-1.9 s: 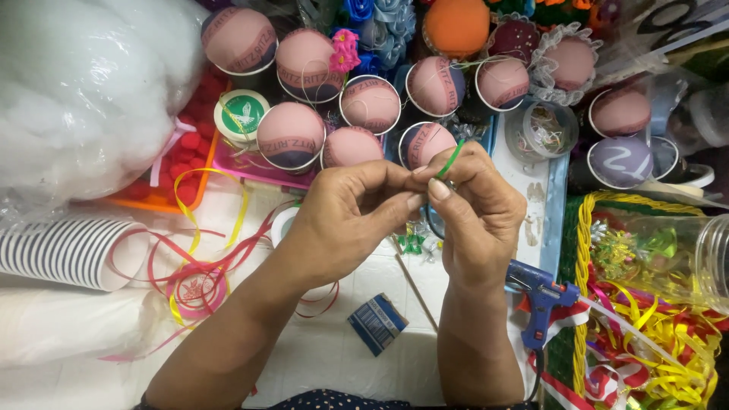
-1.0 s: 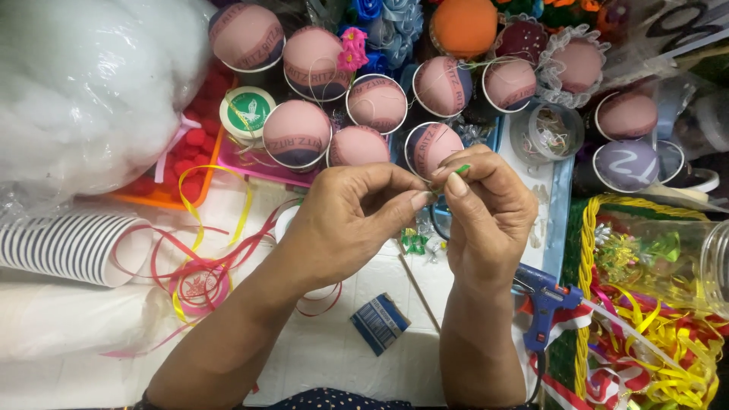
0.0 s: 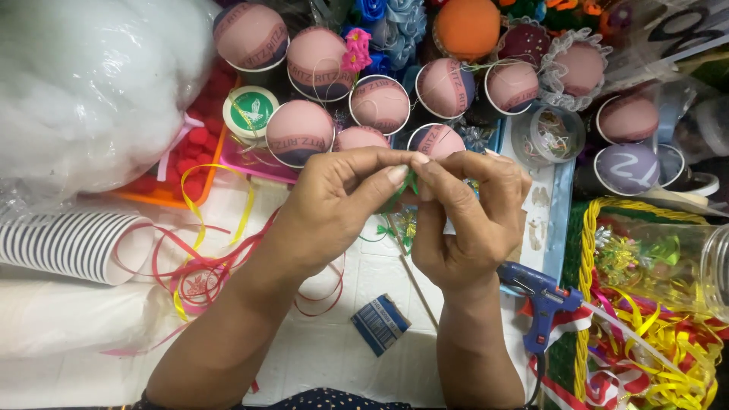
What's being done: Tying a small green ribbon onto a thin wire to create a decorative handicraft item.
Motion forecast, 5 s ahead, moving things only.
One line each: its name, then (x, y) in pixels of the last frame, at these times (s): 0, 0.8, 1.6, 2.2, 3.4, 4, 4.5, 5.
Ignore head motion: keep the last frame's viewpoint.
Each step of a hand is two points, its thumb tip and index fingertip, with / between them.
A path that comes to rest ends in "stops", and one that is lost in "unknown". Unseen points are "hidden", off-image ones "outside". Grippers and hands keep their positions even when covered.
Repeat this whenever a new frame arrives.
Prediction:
small green ribbon: (411, 181) (416, 167) (434, 182) (424, 183) (404, 171) (407, 170) (428, 171) (436, 188)
left hand: (402, 171)/(429, 157) (407, 178)/(424, 136) (424, 208)/(423, 197) (412, 188)/(424, 187) (400, 183)/(422, 160) (403, 173)/(414, 164) (403, 168)/(409, 167) (421, 193)/(423, 190)
right hand: (437, 174)/(418, 165) (445, 181)/(425, 170) (440, 171)/(439, 180) (439, 181)/(441, 184) (411, 192)/(403, 176) (428, 190)/(417, 181) (441, 182)/(426, 174) (441, 185)/(434, 195)

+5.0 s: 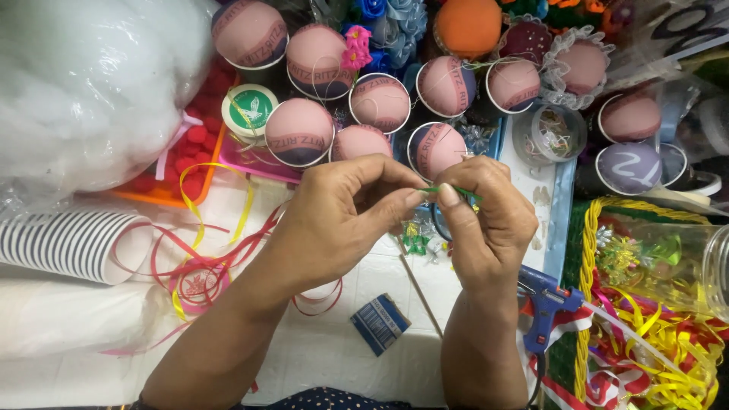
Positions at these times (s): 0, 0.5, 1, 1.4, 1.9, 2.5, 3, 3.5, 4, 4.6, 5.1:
small green ribbon: (439, 189) (431, 170) (425, 179) (430, 179) (440, 182) (443, 187) (440, 188) (436, 179) (412, 199) (426, 190) (414, 185)
left hand: (423, 194)/(425, 191) (410, 179)/(416, 180) (417, 184)/(424, 181) (421, 186)/(431, 178) (425, 200)/(430, 167) (423, 195)/(431, 191) (429, 191)/(438, 193) (420, 190)/(426, 199) (413, 197)/(415, 213) (419, 208)/(428, 199) (414, 196)/(426, 170)
right hand: (444, 186)/(436, 196) (455, 182)/(450, 174) (446, 185)/(432, 164) (436, 179)/(434, 165) (465, 176)/(463, 171) (461, 181)/(460, 175) (451, 184)/(448, 181) (459, 178)/(462, 151) (427, 187)/(412, 173) (442, 179)/(430, 179) (426, 180)/(420, 191)

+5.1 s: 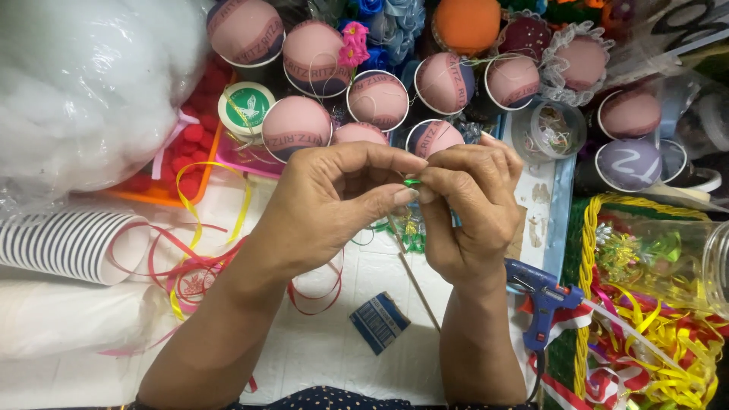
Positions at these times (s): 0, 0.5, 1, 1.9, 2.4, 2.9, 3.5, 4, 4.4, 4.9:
small green ribbon: (411, 182) (412, 187) (404, 180) (390, 169) (390, 169) (381, 167) (394, 171) (395, 178) (416, 176) (422, 183)
left hand: (411, 193)/(424, 167) (408, 189)/(421, 172) (394, 172)/(400, 158) (382, 154)/(384, 147) (381, 158)/(384, 156) (378, 150)/(375, 151) (391, 157)/(389, 153) (390, 161)/(388, 141) (402, 169)/(425, 156) (409, 173)/(425, 169)
right hand: (423, 177)/(417, 188) (417, 182)/(413, 191) (416, 176)/(408, 154) (390, 184)/(392, 150) (398, 175)/(391, 163) (388, 177)/(382, 181) (401, 183)/(389, 183) (403, 185)/(397, 192) (423, 183)/(417, 187) (429, 187)/(423, 188)

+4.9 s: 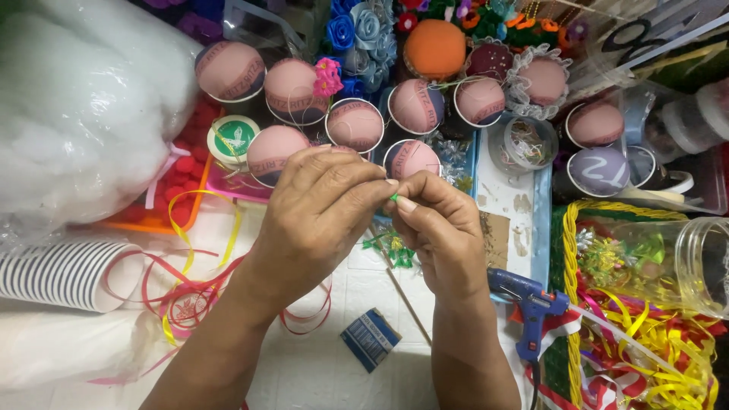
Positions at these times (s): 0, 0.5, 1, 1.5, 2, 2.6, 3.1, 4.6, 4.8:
small green ribbon: (393, 198) (387, 199) (386, 208) (383, 206) (390, 198) (411, 203) (415, 202) (407, 203) (408, 203)
left hand: (378, 190)/(392, 185) (365, 195)/(375, 190) (367, 203)/(374, 201) (371, 209)/(378, 206) (386, 204)/(393, 201) (413, 228)/(417, 185) (417, 229)/(419, 192) (401, 209)/(409, 204) (398, 211)/(407, 211)
right hand: (402, 202)/(397, 204) (407, 194)/(399, 188) (399, 201)/(387, 190) (392, 199)/(389, 195) (395, 194)/(398, 198) (426, 186)/(427, 188) (433, 185)/(432, 185) (421, 190)/(420, 194) (425, 190)/(422, 192)

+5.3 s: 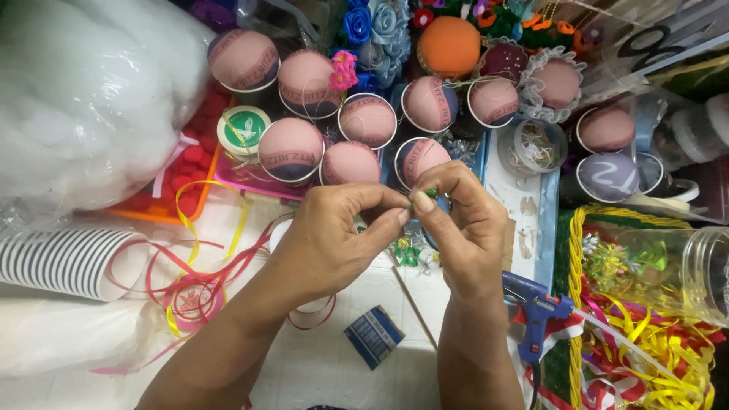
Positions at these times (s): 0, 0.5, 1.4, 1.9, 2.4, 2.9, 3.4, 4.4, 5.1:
small green ribbon: (426, 196) (419, 204) (422, 210) (421, 224) (415, 208) (409, 192) (410, 204) stops
left hand: (405, 212)/(413, 218) (406, 217)/(410, 209) (416, 221)/(410, 216) (419, 220)/(427, 202) (418, 215)/(427, 216) (408, 200)/(406, 182) (412, 207)/(396, 206) (402, 207)/(404, 213) (403, 205)/(407, 207)
right hand: (419, 194)/(416, 201) (426, 193)/(422, 201) (423, 198)/(419, 206) (418, 210)/(414, 218) (414, 202)/(396, 178) (438, 190)/(419, 178) (419, 206)/(416, 204) (420, 202)/(418, 216) (417, 195)/(415, 203)

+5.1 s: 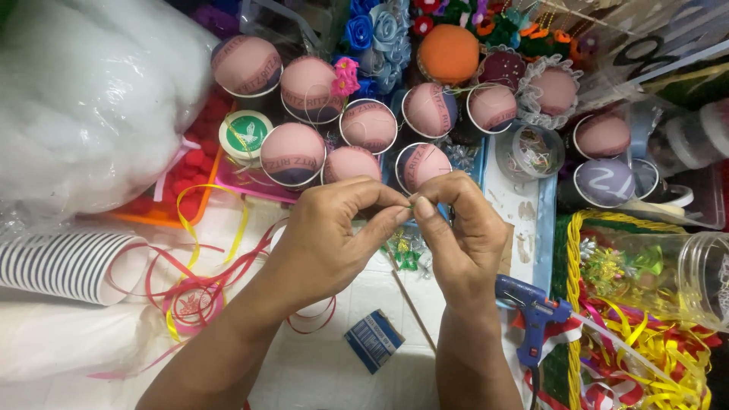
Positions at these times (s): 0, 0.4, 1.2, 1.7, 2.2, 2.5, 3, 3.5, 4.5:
small green ribbon: (411, 210) (414, 210) (419, 213) (422, 222) (417, 226) (416, 231) (416, 229) (384, 188) (371, 188)
left hand: (406, 210)/(409, 212) (401, 204)/(409, 212) (404, 225)/(407, 220) (415, 235)/(412, 229) (417, 232)/(421, 210) (418, 230)/(417, 221) (415, 224)/(416, 219) (394, 194)/(384, 195) (352, 157)/(354, 154)
right hand: (420, 200)/(417, 207) (434, 196)/(427, 204) (440, 196)/(433, 206) (428, 202)/(421, 210) (421, 206)/(412, 210) (411, 208)/(410, 217) (405, 213)/(402, 222) (410, 200)/(393, 194) (376, 204)/(368, 177)

